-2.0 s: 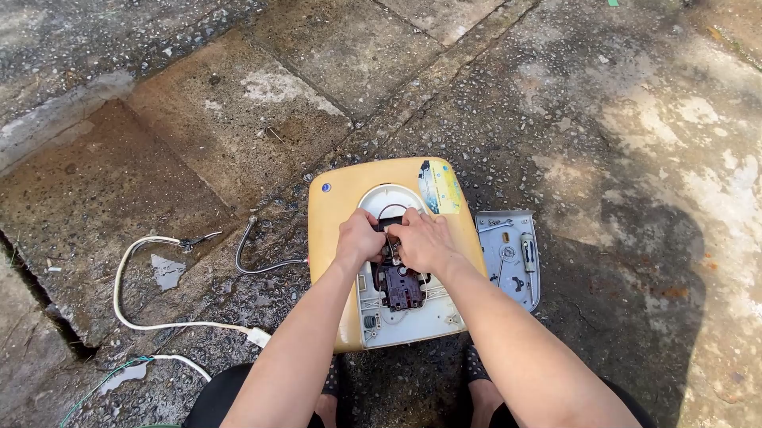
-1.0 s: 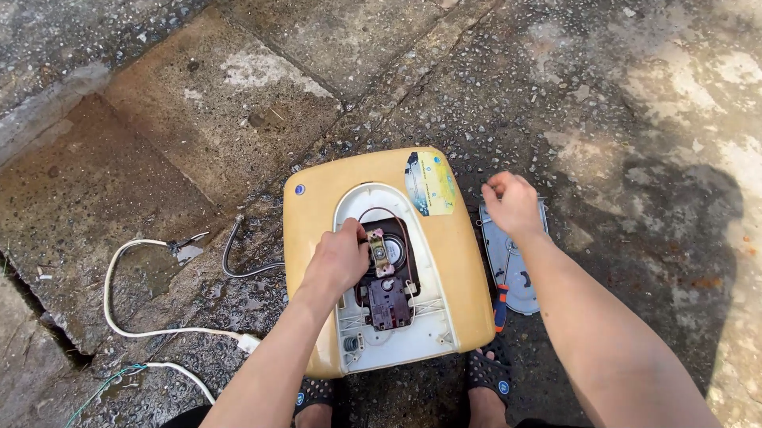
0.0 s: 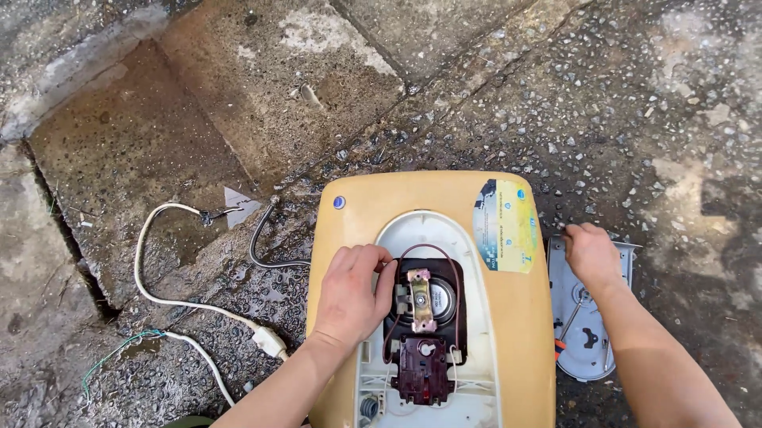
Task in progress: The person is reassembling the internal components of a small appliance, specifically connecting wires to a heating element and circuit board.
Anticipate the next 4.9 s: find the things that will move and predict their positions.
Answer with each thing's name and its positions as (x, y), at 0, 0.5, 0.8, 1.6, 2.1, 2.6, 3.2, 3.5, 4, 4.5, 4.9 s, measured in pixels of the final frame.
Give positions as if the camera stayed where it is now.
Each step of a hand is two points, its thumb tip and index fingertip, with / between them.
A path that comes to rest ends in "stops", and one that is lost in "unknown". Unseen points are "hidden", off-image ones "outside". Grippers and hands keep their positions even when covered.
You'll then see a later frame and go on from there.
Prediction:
small silver wrench: (568, 233) (443, 266) (440, 265) (390, 242) (405, 246) (402, 242) (403, 237) stops
left hand: (392, 265)/(388, 263) (370, 260)/(371, 250) (382, 265)/(383, 250) (401, 249)/(397, 221) (409, 243)/(408, 237) (411, 243)/(409, 239) (401, 235)/(406, 229) (405, 239)/(406, 233) (401, 244)/(407, 238) (406, 229)/(413, 222) (406, 229)/(413, 223)
right hand: (567, 236)/(569, 241) (437, 268)/(435, 264) (420, 270)/(421, 268) (409, 252)/(392, 252) (416, 249)/(416, 255) (416, 255)/(413, 256) (414, 251)/(413, 251) stops

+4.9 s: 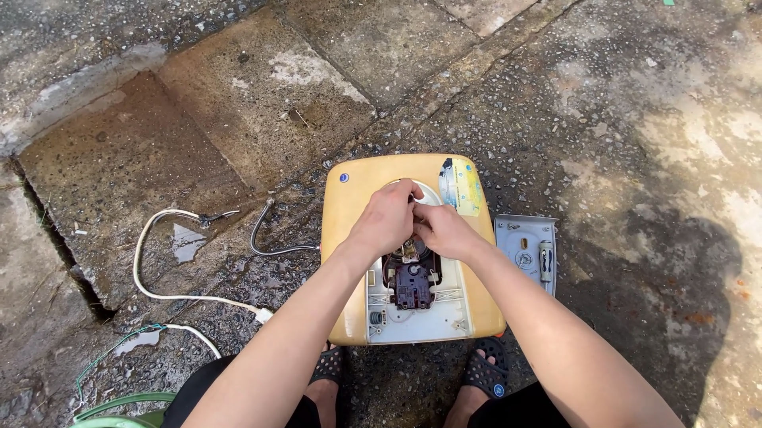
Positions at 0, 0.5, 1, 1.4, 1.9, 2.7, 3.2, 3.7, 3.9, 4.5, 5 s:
left hand: (410, 204)/(417, 199) (410, 221)/(417, 211) (411, 214)/(424, 210) (407, 211)/(422, 205) (411, 233)/(423, 213) (403, 222)/(421, 216) (417, 211)/(416, 210) (407, 224)/(422, 215) (405, 216)/(419, 209) (407, 220)/(421, 212) (416, 210)/(417, 205)

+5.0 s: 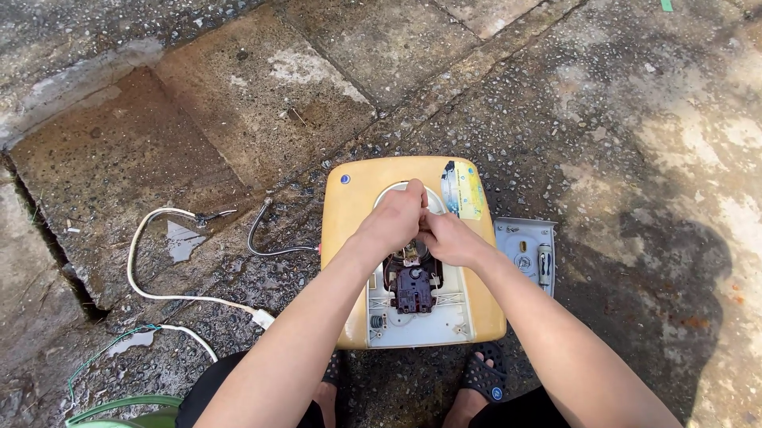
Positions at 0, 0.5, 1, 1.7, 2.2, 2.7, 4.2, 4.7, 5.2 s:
left hand: (420, 213)/(420, 208) (407, 225)/(422, 219) (421, 211)/(418, 209) (410, 217)/(417, 214) (418, 210)/(416, 206) (412, 212)/(410, 211) (416, 217)/(412, 212) (403, 216)/(402, 214) (407, 219)/(405, 215)
right hand: (421, 233)/(419, 235) (415, 237)/(418, 236) (418, 233)/(415, 230) (406, 236)/(412, 232) (419, 231)/(416, 230) (413, 232)/(412, 230) (409, 239)/(413, 236) (404, 266)/(407, 241) (402, 398)/(408, 392)

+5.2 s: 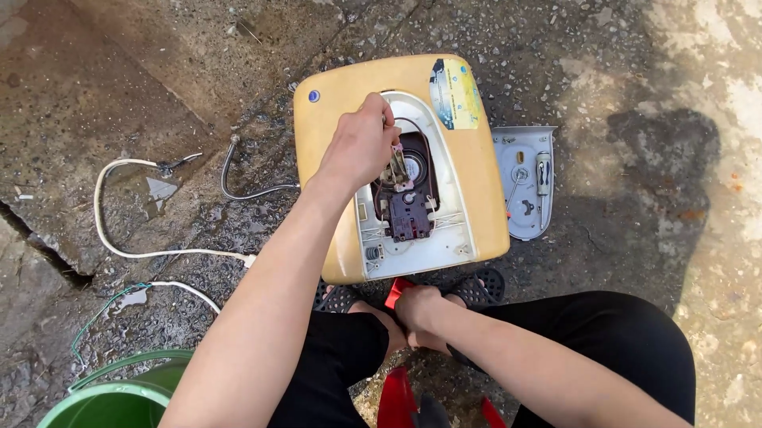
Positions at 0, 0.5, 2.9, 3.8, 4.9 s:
small silver wrench: (392, 150) (385, 146) (390, 146) (385, 121) hidden
red plastic stool: (411, 378) (391, 306) hidden hidden hidden
left hand: (393, 136)/(390, 131) (384, 132)/(379, 131) (392, 131)/(389, 128) (383, 101)/(380, 101) (402, 152)/(413, 135)
right hand: (407, 322)/(412, 315) (381, 293)/(385, 277) unknown

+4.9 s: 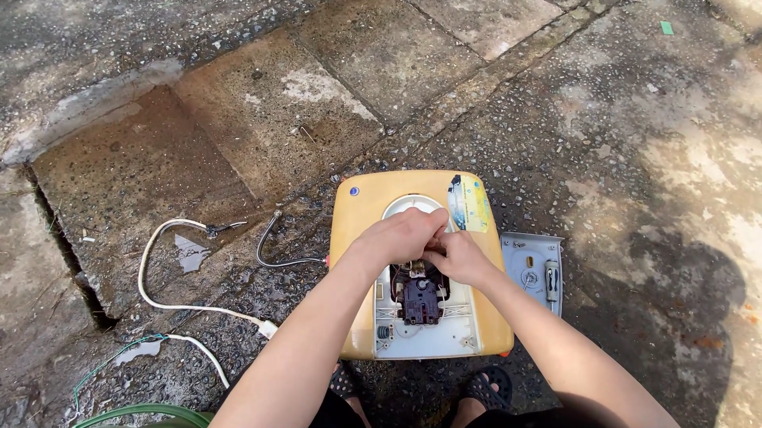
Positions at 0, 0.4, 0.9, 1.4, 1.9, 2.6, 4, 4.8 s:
left hand: (420, 249)/(431, 237) (419, 248)/(421, 242) (407, 244)/(413, 240) (415, 242)/(422, 237) (419, 245)/(425, 239) (424, 236)/(422, 229) (419, 245)/(424, 232) (408, 196)/(397, 190)

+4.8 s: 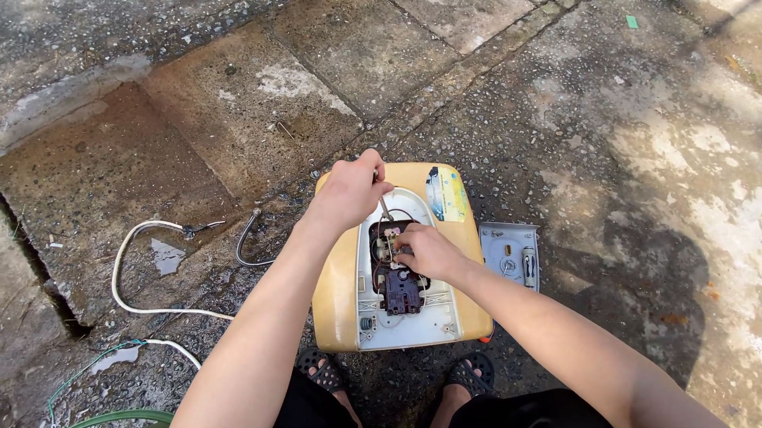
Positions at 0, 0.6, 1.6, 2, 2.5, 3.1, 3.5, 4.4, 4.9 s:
small silver wrench: (382, 201) (374, 210) (381, 227) (377, 252) hidden hidden hidden (396, 209) (396, 215)
left hand: (386, 188)/(376, 182) (380, 195)/(371, 191) (381, 203)/(381, 195) (373, 241)/(381, 253) (361, 232)/(365, 231) (371, 237)/(375, 234) (384, 204)/(379, 213) (399, 197)/(384, 199) (397, 221)/(394, 214)
right hand: (399, 255)/(399, 248) (396, 251)/(396, 248) (405, 251)/(404, 247) (400, 250)/(403, 247) (402, 251)/(404, 246) (406, 249)/(402, 243) (402, 248)/(397, 237) (416, 242)/(420, 235) (418, 240)/(420, 234)

